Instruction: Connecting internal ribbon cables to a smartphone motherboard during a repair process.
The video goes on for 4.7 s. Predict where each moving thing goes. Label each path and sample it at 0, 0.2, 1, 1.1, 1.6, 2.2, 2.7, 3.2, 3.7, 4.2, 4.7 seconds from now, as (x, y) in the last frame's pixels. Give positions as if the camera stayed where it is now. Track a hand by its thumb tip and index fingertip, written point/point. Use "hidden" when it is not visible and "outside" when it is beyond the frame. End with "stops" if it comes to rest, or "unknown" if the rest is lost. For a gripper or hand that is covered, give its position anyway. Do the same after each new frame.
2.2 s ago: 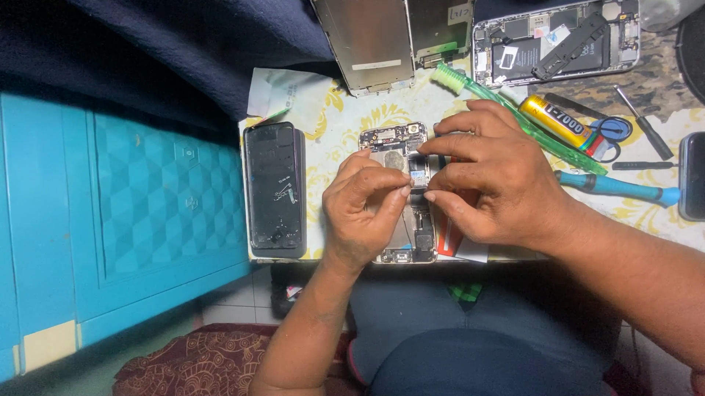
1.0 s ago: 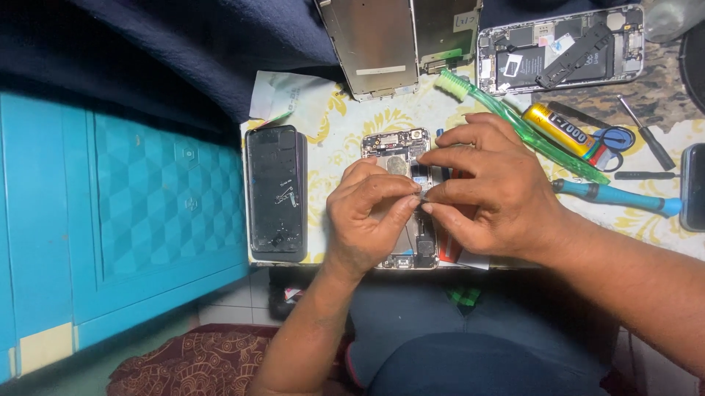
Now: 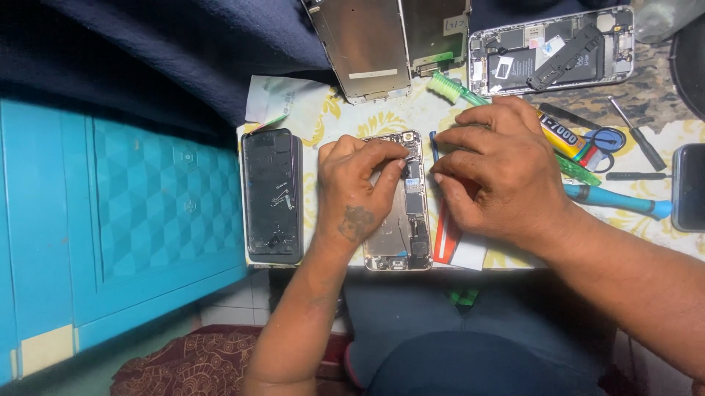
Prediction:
left hand: (401, 163)/(407, 156) (404, 166)/(409, 163) (409, 163)/(409, 162) (405, 163)/(405, 161) (415, 180)/(412, 157) (404, 167)/(405, 160) (403, 159)/(399, 161) (419, 174)/(408, 154) (411, 170)/(404, 167) (398, 162)/(401, 144) (396, 171)/(402, 166)
right hand: (442, 168)/(440, 168) (440, 169)/(439, 169) (441, 172)/(437, 171) (438, 171)/(437, 170) (431, 177)/(426, 170) (432, 177)/(429, 171) (433, 176)/(431, 172) (435, 176)/(433, 171) (434, 174)/(431, 171) (435, 173)/(433, 172) (435, 173)/(437, 173)

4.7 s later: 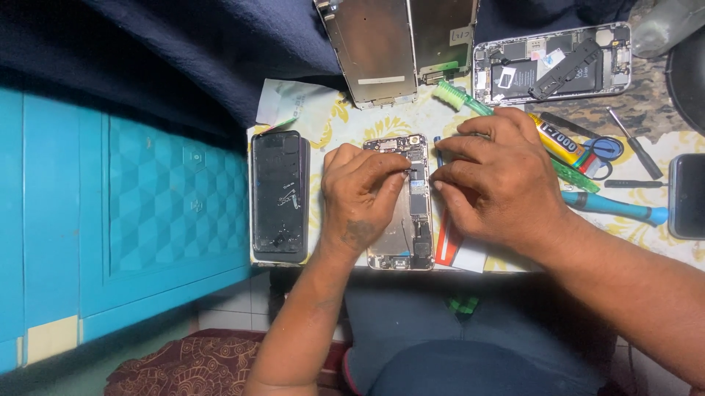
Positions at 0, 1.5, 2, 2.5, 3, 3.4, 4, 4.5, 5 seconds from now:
small metal connector cover plate: (410, 172) (408, 167) (402, 169) (407, 169) (400, 162) (407, 167) (408, 174) (417, 179) (422, 182)
left hand: (401, 174)/(407, 168) (399, 169)/(407, 155) (399, 170)/(402, 146) (393, 168)/(396, 137) (390, 164)/(390, 140) (402, 170)/(402, 148) (404, 175)/(405, 176) (405, 177)/(411, 187) (414, 177)/(416, 188)
right hand: (438, 176)/(440, 176) (444, 175)/(445, 172) (442, 175)/(436, 160) (428, 177)/(419, 164) (436, 153)/(434, 138) (414, 173)/(414, 162) (435, 148)/(426, 131) (447, 137)/(438, 122) (447, 140)/(437, 125)

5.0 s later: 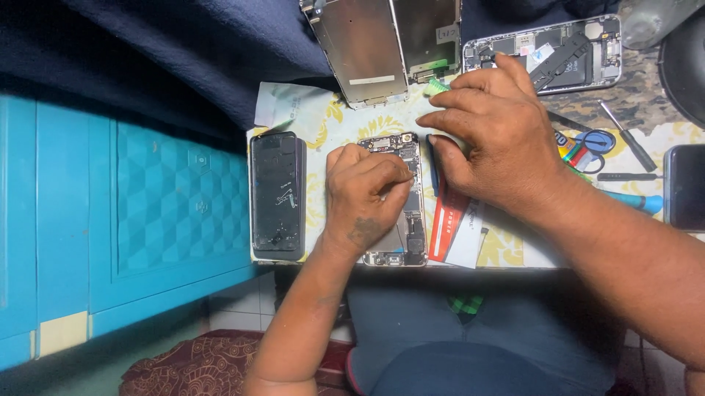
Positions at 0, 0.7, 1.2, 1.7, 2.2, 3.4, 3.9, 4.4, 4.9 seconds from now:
small metal connector cover plate: (413, 178) (411, 167) (410, 167) (406, 164) (408, 168) (402, 168) (406, 165) stops
left hand: (404, 174)/(407, 184) (415, 177)/(407, 162) (402, 174)/(410, 156) (414, 170)/(389, 178) (402, 179)/(407, 157) stops
right hand: (436, 136)/(425, 122) (434, 138)/(424, 124) (431, 139)/(423, 125) (430, 139)/(424, 126) (431, 139)/(423, 125) (429, 141)/(422, 127) (432, 138)/(426, 124) (441, 146)/(418, 143) (442, 151)/(419, 145)

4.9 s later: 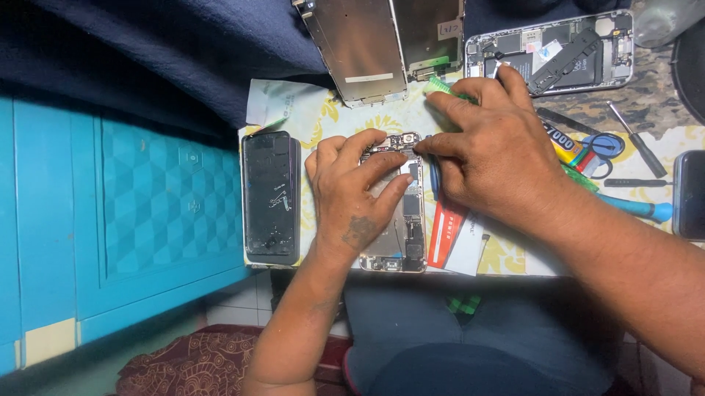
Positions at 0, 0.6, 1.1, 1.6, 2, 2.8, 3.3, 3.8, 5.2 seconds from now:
left hand: (410, 175)/(405, 160) (411, 176)/(405, 161) (403, 175)/(402, 160) (405, 178)/(404, 162) (394, 171)/(400, 159) (404, 174)/(405, 165) stops

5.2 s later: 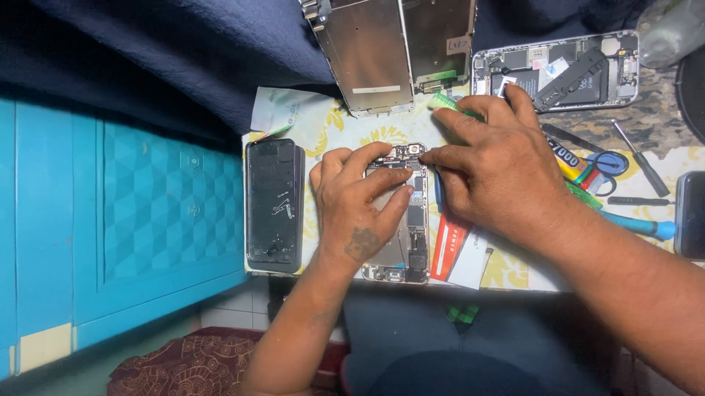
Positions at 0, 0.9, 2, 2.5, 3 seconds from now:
left hand: (410, 185)/(409, 176) (407, 182)/(406, 168) (406, 188)/(406, 177) (401, 192)/(403, 189) (365, 187)/(370, 178)

